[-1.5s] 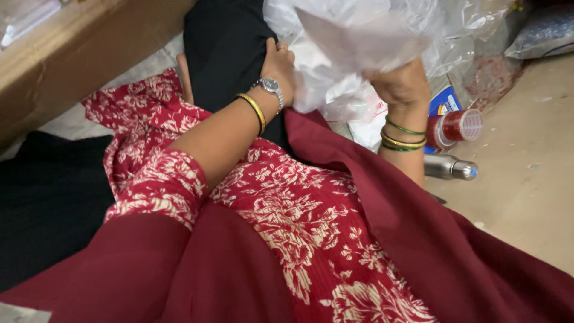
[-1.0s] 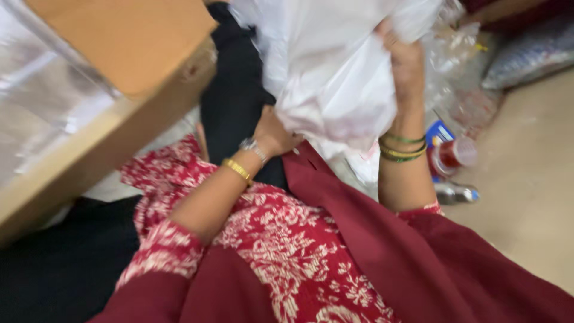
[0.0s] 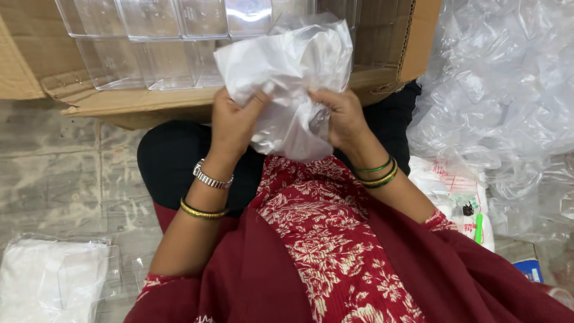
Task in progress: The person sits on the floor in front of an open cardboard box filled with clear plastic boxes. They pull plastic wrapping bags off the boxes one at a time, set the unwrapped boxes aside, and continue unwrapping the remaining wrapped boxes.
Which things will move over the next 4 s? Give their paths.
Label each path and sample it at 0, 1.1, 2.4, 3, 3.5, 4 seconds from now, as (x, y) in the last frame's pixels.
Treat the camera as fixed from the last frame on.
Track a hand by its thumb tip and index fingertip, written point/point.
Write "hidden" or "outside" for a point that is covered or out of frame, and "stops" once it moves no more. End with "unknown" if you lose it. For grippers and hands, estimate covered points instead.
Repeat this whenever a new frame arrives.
bunch of thin plastic bags: (287, 90) (284, 123) (289, 123) (287, 122) (297, 114) (269, 93)
large open cardboard box: (224, 45) (224, 45) (235, 57) (235, 46) stops
left hand: (272, 93)/(272, 82) (283, 118)/(271, 91) (297, 89)/(292, 74) (283, 78)/(273, 68) (292, 66)/(294, 67) (268, 36)/(269, 33)
right hand: (319, 91)/(305, 95) (299, 115)/(291, 109) (433, 63)/(444, 67) (343, 64)/(342, 63) (325, 63)/(323, 71) (362, 6)/(367, 2)

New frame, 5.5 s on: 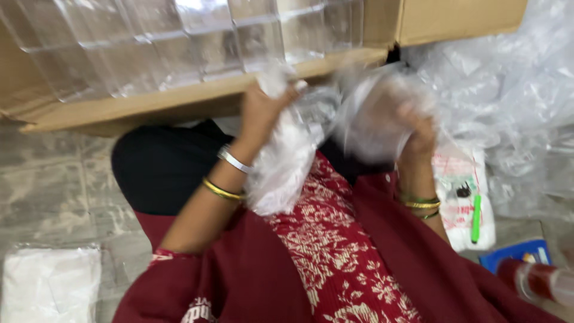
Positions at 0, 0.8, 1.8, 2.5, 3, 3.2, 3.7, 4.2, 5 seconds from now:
bunch of thin plastic bags: (280, 153) (224, 111) (219, 122) (206, 103) (227, 155) (226, 133) (237, 141) (240, 118) (233, 132)
clear plastic box with bag: hidden hidden (221, 65) outside (251, 91) (274, 165) (468, 118) hidden hidden
left hand: (301, 90)/(295, 84) (287, 83)/(278, 62) (174, 34)/(193, 42) (170, 20)/(170, 12) (206, 74)/(207, 69) (247, 90)/(243, 89) (229, 92)/(223, 72) (233, 96)/(217, 63) (226, 113)/(213, 92)
right hand: (389, 116)/(402, 94) (329, 80)/(328, 58) (249, 11)/(243, 28) outside (273, 76)/(270, 53) (280, 121)/(259, 114) (461, 103)/(478, 107) outside (276, 39)/outside

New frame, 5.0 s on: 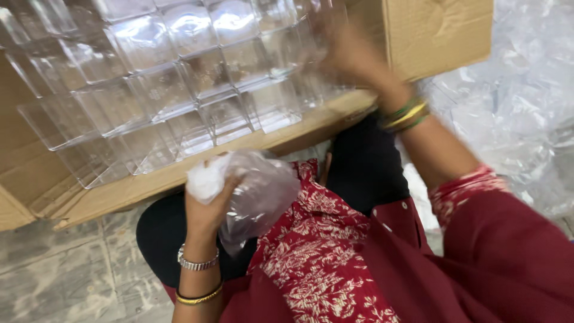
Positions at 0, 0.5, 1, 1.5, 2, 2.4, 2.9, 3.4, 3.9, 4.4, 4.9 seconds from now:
bunch of thin plastic bags: (249, 190) (267, 187) (275, 190) (276, 189) (277, 189) (280, 192) (291, 198) (263, 162) (267, 222) (272, 205) (251, 203)
clear plastic box with bag: hidden hidden hidden hidden hidden hidden (301, 145) (301, 100) (313, 140) (404, 140) hidden
left hand: (241, 174)/(225, 156) (262, 166)/(243, 145) (251, 157)/(238, 132) (261, 148)/(243, 127) (259, 148)/(246, 143) (263, 158)/(255, 150) (264, 148)/(266, 145) (244, 102)/(241, 101) (269, 147)/(266, 155) (291, 146)/(283, 145) (244, 158)/(223, 131)

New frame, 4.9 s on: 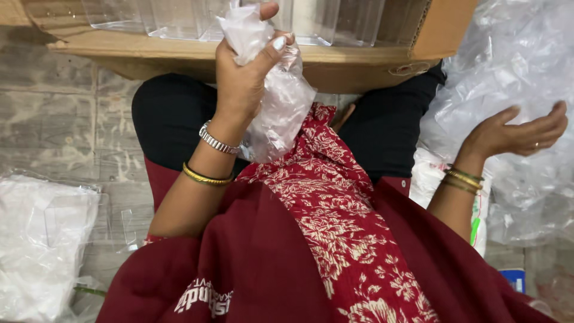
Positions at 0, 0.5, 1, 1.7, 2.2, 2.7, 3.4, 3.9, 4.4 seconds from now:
bunch of thin plastic bags: (271, 94) (252, 109) (238, 85) (204, 61) (250, 119) (260, 122) (236, 108) (241, 113) (182, 91)
large open cardboard box: (238, 27) (238, 27) (238, 27) (238, 27) (238, 27) (238, 27) (238, 27) (238, 27) outside
clear plastic box with bag: hidden hidden (277, 14) outside (298, 70) (423, 135) (454, 133) hidden hidden
left hand: (282, 43)/(272, 9) (252, 58)/(242, 39) (229, 34)/(233, 35) outside (258, 42)/(259, 62) (287, 75)/(275, 60) (239, 52)/(236, 34) (247, 51)/(248, 30) (171, 10)/outside
right hand: (522, 107)/(545, 100) (300, 59)/(308, 49) outside outside (314, 48)/(292, 37) (441, 139)/(448, 136) (429, 120)/(481, 131) (468, 100)/(513, 103) (402, 79)/(454, 55)

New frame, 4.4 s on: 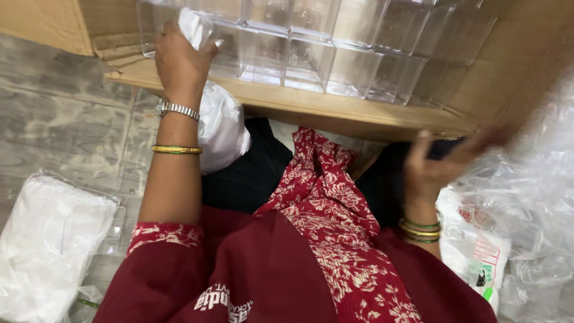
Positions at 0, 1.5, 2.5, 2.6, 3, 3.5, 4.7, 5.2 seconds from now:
bunch of thin plastic bags: (213, 117) (218, 77) (285, 136) (290, 146) (307, 163) (308, 168) (308, 133) (310, 114)
large open cardboard box: (300, 54) (280, 28) stops
clear plastic box with bag: hidden hidden hidden hidden hidden hidden (339, 90) (330, 78)
left hand: (217, 44)/(179, 26) (250, 13)/outside (319, 81)/(309, 47) (313, 92)/(311, 57) (331, 130)/(337, 92) (308, 129)/(302, 108) (287, 74)/(303, 75) (310, 50)/(313, 55)
right hand: (430, 139)/(486, 128) (424, 225)/(424, 222) (420, 240)/(420, 238) (420, 238)/(420, 237) (422, 197)/(423, 188) (342, 140)/(340, 124) (401, 68)/(400, 78) (366, 57)/(364, 48)

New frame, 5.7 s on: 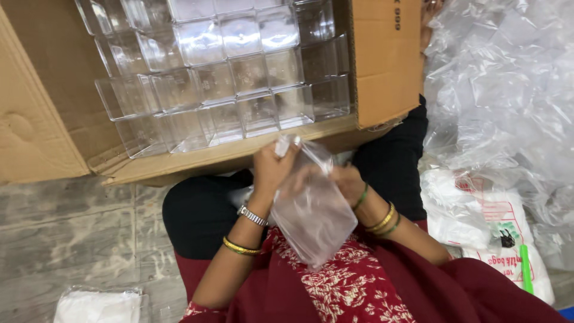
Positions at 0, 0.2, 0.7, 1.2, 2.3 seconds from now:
bunch of thin plastic bags: (265, 193) (285, 184) (164, 170) (141, 169) (129, 168)
large open cardboard box: (220, 81) (220, 81) (220, 81) (240, 61) (227, 65)
clear plastic box with bag: (309, 211) (369, 178) hidden hidden hidden
left hand: (295, 139)/(292, 146) (277, 144)/(270, 146) (128, 143)/(110, 143) (93, 148)/(59, 147) (99, 136)/(89, 128)
right hand: (327, 166)/(303, 172) (382, 172)/(374, 157) (391, 126)/(461, 97) (492, 55)/(561, 66) (438, 52)/(458, 34)

